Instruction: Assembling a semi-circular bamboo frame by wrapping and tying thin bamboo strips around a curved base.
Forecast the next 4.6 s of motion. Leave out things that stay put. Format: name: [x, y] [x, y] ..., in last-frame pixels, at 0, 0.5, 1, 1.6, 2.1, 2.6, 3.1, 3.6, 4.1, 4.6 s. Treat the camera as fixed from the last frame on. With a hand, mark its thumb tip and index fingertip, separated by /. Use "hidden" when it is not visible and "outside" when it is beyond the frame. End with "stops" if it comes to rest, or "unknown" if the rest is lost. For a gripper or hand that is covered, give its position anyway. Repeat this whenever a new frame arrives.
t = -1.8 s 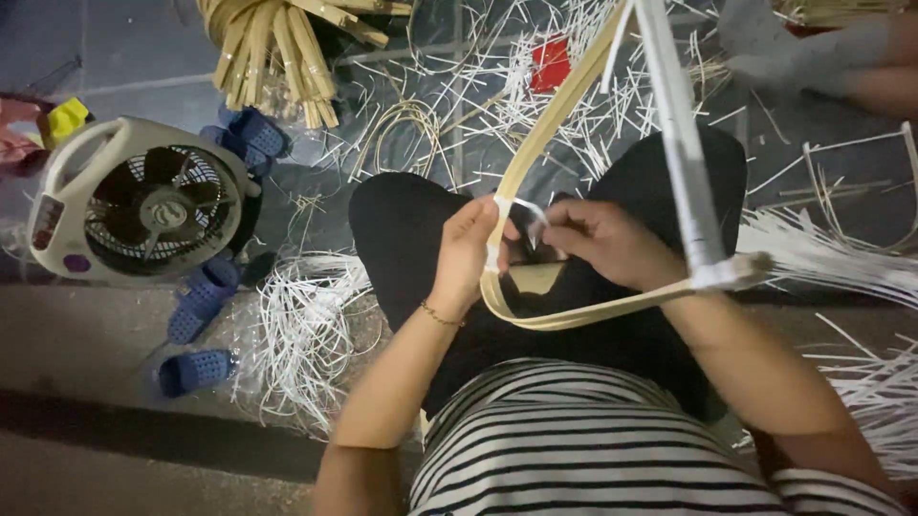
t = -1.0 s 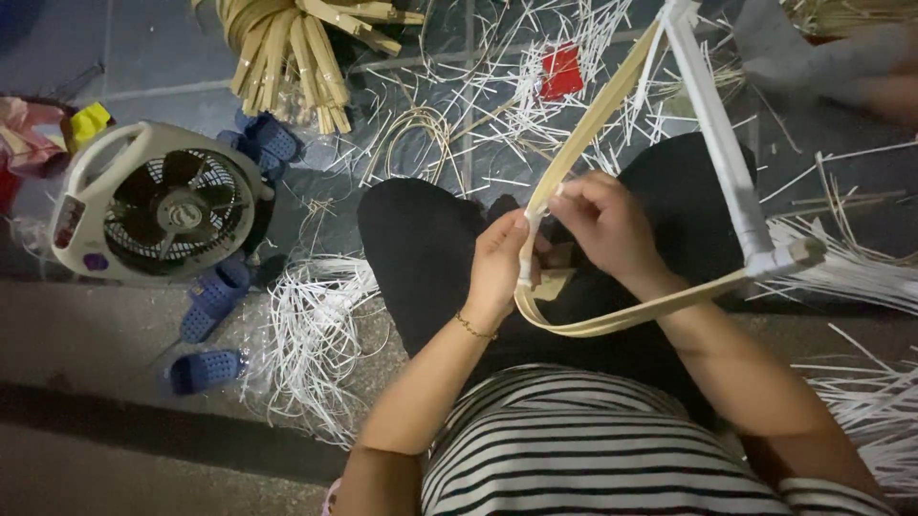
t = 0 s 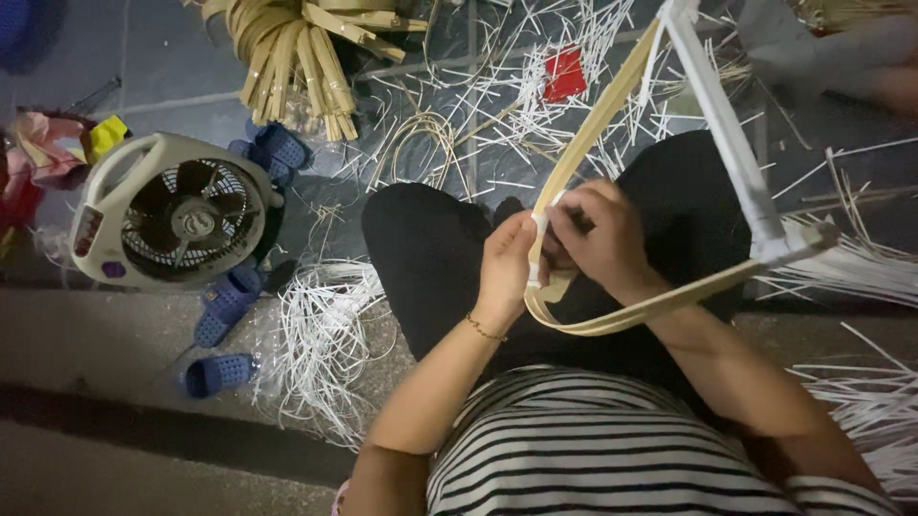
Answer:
bamboo arch frame with white bindings: [653, 193] [655, 193] [638, 180] [653, 179] [668, 187] [496, 151] [489, 147] [544, 183] [502, 199] [496, 145]
short white binding strip: [548, 209] [550, 211] [548, 210] [550, 207] [550, 209] [550, 240] [562, 232] [564, 264] [583, 267] [620, 230]
left hand: [530, 221]/[551, 218] [532, 221]/[552, 224] [531, 220]/[550, 218] [534, 216]/[553, 218] [534, 210]/[548, 209] [534, 208]/[549, 212] [549, 210]/[560, 228] [555, 223]/[567, 232] [566, 224]/[578, 216] [589, 200]/[599, 199]
right hand: [549, 215]/[561, 208] [550, 223]/[562, 216] [552, 222]/[560, 209] [553, 221]/[560, 212] [543, 250]/[544, 224] [567, 259]/[558, 233] [589, 250]/[572, 267] [752, 357]/[760, 346] [711, 383]/[723, 371] [644, 345]/[685, 294]

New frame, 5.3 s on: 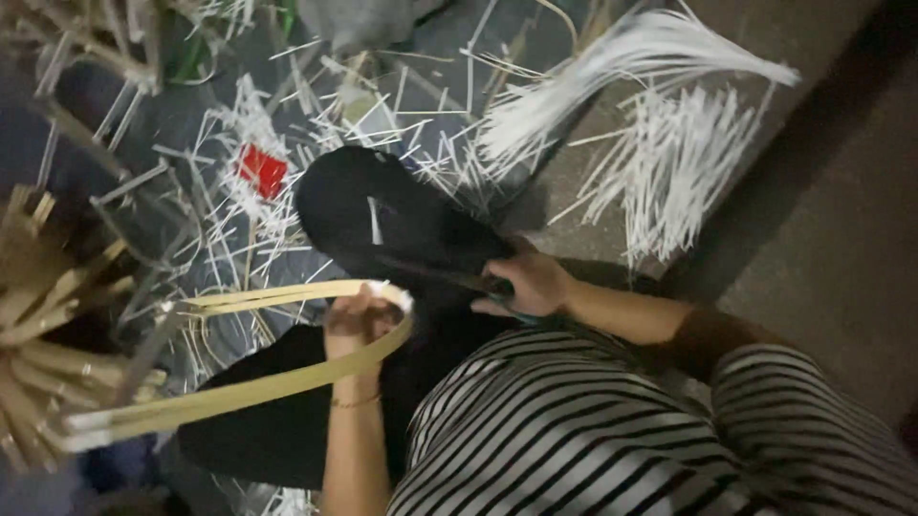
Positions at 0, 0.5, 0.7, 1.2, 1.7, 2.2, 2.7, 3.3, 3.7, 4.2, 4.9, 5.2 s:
bamboo arch frame with white bindings: [258, 351] [328, 251] [339, 254] [314, 246] [312, 359] [290, 397] [281, 399] [286, 401] [292, 389] [288, 383] [292, 378] [298, 387]
green-handled cutting tool: [466, 284] [548, 255] [550, 256] [550, 256] hidden hidden hidden hidden hidden hidden hidden hidden
white binding strip: hidden hidden hidden hidden [424, 171] [346, 389] [380, 447] [273, 381] [260, 317] [298, 401] [307, 372] [209, 336]
left hand: [367, 281]/[375, 291] [336, 329]/[318, 306] [391, 322]/[379, 317] [338, 298]/[351, 304] [270, 380]/[284, 376] [260, 403]/[286, 409] [277, 418]/[270, 394] [280, 423]/[268, 399] [284, 417]/[263, 402] [280, 398]/[268, 383] [283, 401]/[270, 384] [299, 409]/[287, 396]
right hand: [482, 308]/[493, 276] [585, 276]/[581, 248] [585, 264]/[596, 256] [560, 210]/[560, 218] [374, 220]/[366, 222] [323, 398]/[310, 390] [309, 401]/[298, 417] [271, 389]/[265, 380] [297, 357]/[314, 349] [320, 426]/[302, 424] [307, 417]/[294, 406] [232, 369]/[247, 361]

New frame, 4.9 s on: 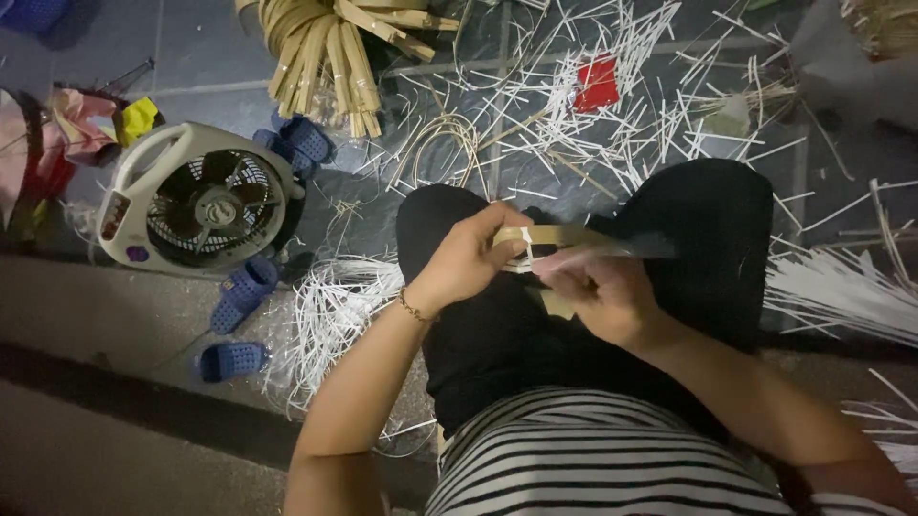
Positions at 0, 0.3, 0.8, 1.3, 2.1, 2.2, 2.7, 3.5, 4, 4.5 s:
bamboo arch frame with white bindings: [545, 241] [542, 251] [556, 247] [540, 250] [558, 243] [559, 238] [556, 246] [634, 223] [641, 200] [663, 210]
white binding strip: [581, 254] [556, 156] [530, 168] [557, 293] [544, 292] [560, 292] [533, 203] [544, 235] [550, 223] [550, 225]
left hand: [523, 247]/[528, 227] [525, 264]/[529, 247] [523, 260]/[529, 238] [522, 261]/[522, 243] [526, 252]/[530, 234] [534, 249]/[535, 231] [523, 262]/[545, 233] [513, 233]/[530, 230] [526, 234]/[545, 228] [536, 234]/[553, 228]
right hand: [542, 280]/[543, 263] [543, 193]/[547, 198] [533, 211]/[543, 219] [538, 283]/[535, 276] [541, 283]/[539, 272] [542, 293]/[543, 289] [527, 217]/[538, 227] [561, 239]/[553, 234] [563, 226]/[560, 227] [561, 220]/[564, 220]

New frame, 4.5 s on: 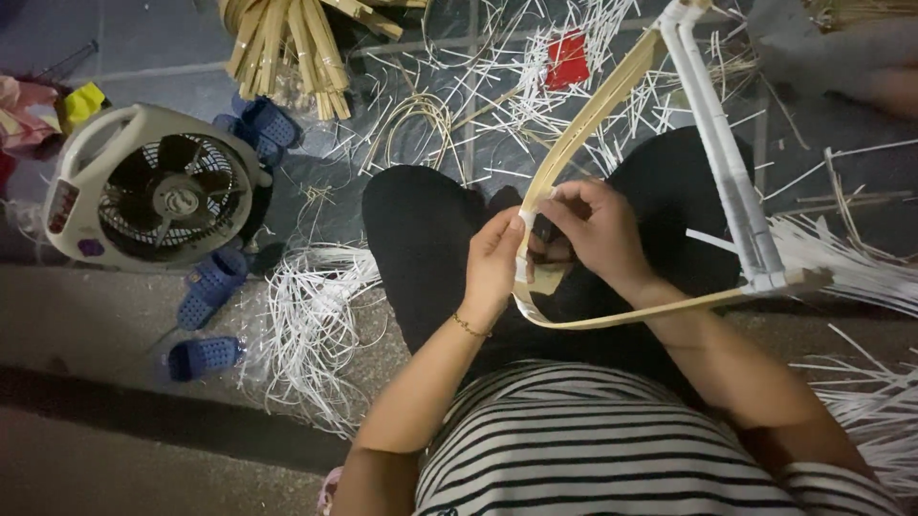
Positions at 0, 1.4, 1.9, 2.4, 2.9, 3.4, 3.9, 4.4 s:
bamboo arch frame with white bindings: [645, 193] [556, 161] [572, 136] [539, 108] [527, 75] [539, 83] [604, 112] [583, 189]
white binding strip: [534, 209] hidden hidden [570, 212] [616, 181] [621, 187] hidden hidden
left hand: [519, 219]/[536, 213] [522, 226]/[539, 219] [530, 204]/[546, 203] [550, 172]/[575, 183] [593, 153]/[608, 160] [595, 171]/[614, 155] [569, 171]/[570, 174] [518, 174]/[512, 176]
right hand: [544, 204]/[548, 205] [548, 217]/[550, 191] [535, 230]/[535, 213] [585, 225]/[591, 230] [626, 215]/[630, 174] [642, 171]/[625, 178] [620, 247]/[635, 185] [652, 210]/[640, 184]

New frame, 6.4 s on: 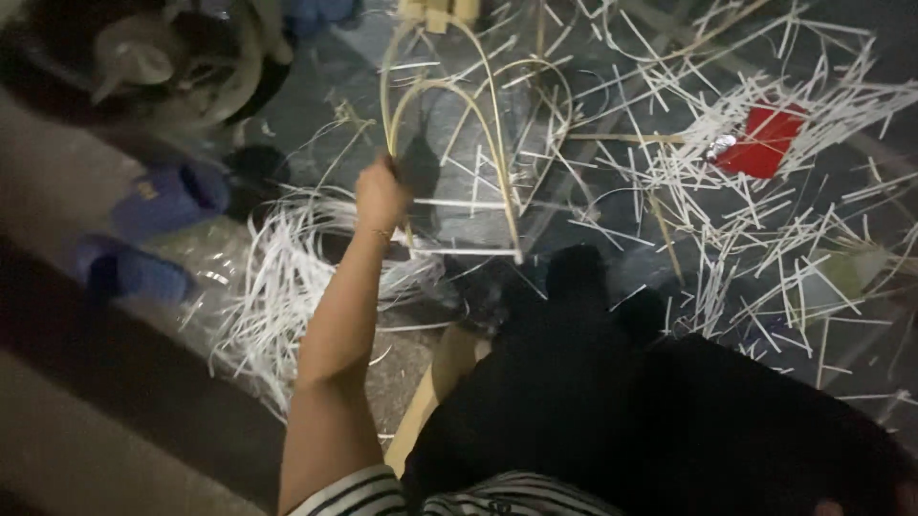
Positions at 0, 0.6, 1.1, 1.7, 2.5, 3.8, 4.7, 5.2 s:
pair of bamboo arch frames with white crossbars: [452, 158] outside outside outside outside outside outside outside
left hand: [396, 169]/[391, 169] [612, 509]/[618, 474] outside outside/[606, 506] outside outside/[605, 514] outside/[571, 492] outside/[588, 512]

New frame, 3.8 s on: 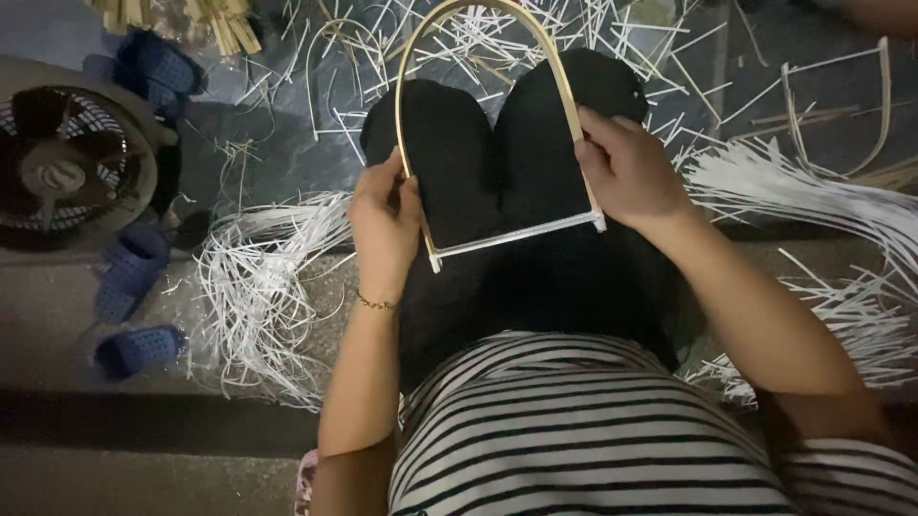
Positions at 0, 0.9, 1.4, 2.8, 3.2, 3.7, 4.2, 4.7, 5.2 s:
pair of bamboo arch frames with white crossbars: [495, 136] [480, 135] [477, 116] [491, 159] [495, 129] [448, 145] [465, 160] [474, 145] [474, 145]
long white binding strip: hidden hidden hidden hidden hidden hidden hidden [676, 107] [561, 16]
left hand: [410, 181]/[402, 150] [393, 183]/[385, 155] [389, 175]/[386, 148] [458, 171]/[465, 134] [441, 130]/[443, 100] [370, 131]/[376, 114] [395, 149]/[395, 124] [596, 161]/[609, 117] [348, 183]/[368, 178]
right hand: [578, 148]/[572, 112] [564, 152]/[555, 127] [569, 161]/[564, 130] [515, 159]/[508, 149] [527, 142]/[536, 110] [848, 261]/[841, 262] [843, 230]/[843, 233] [729, 103]/[725, 85] [668, 58]/[673, 50]

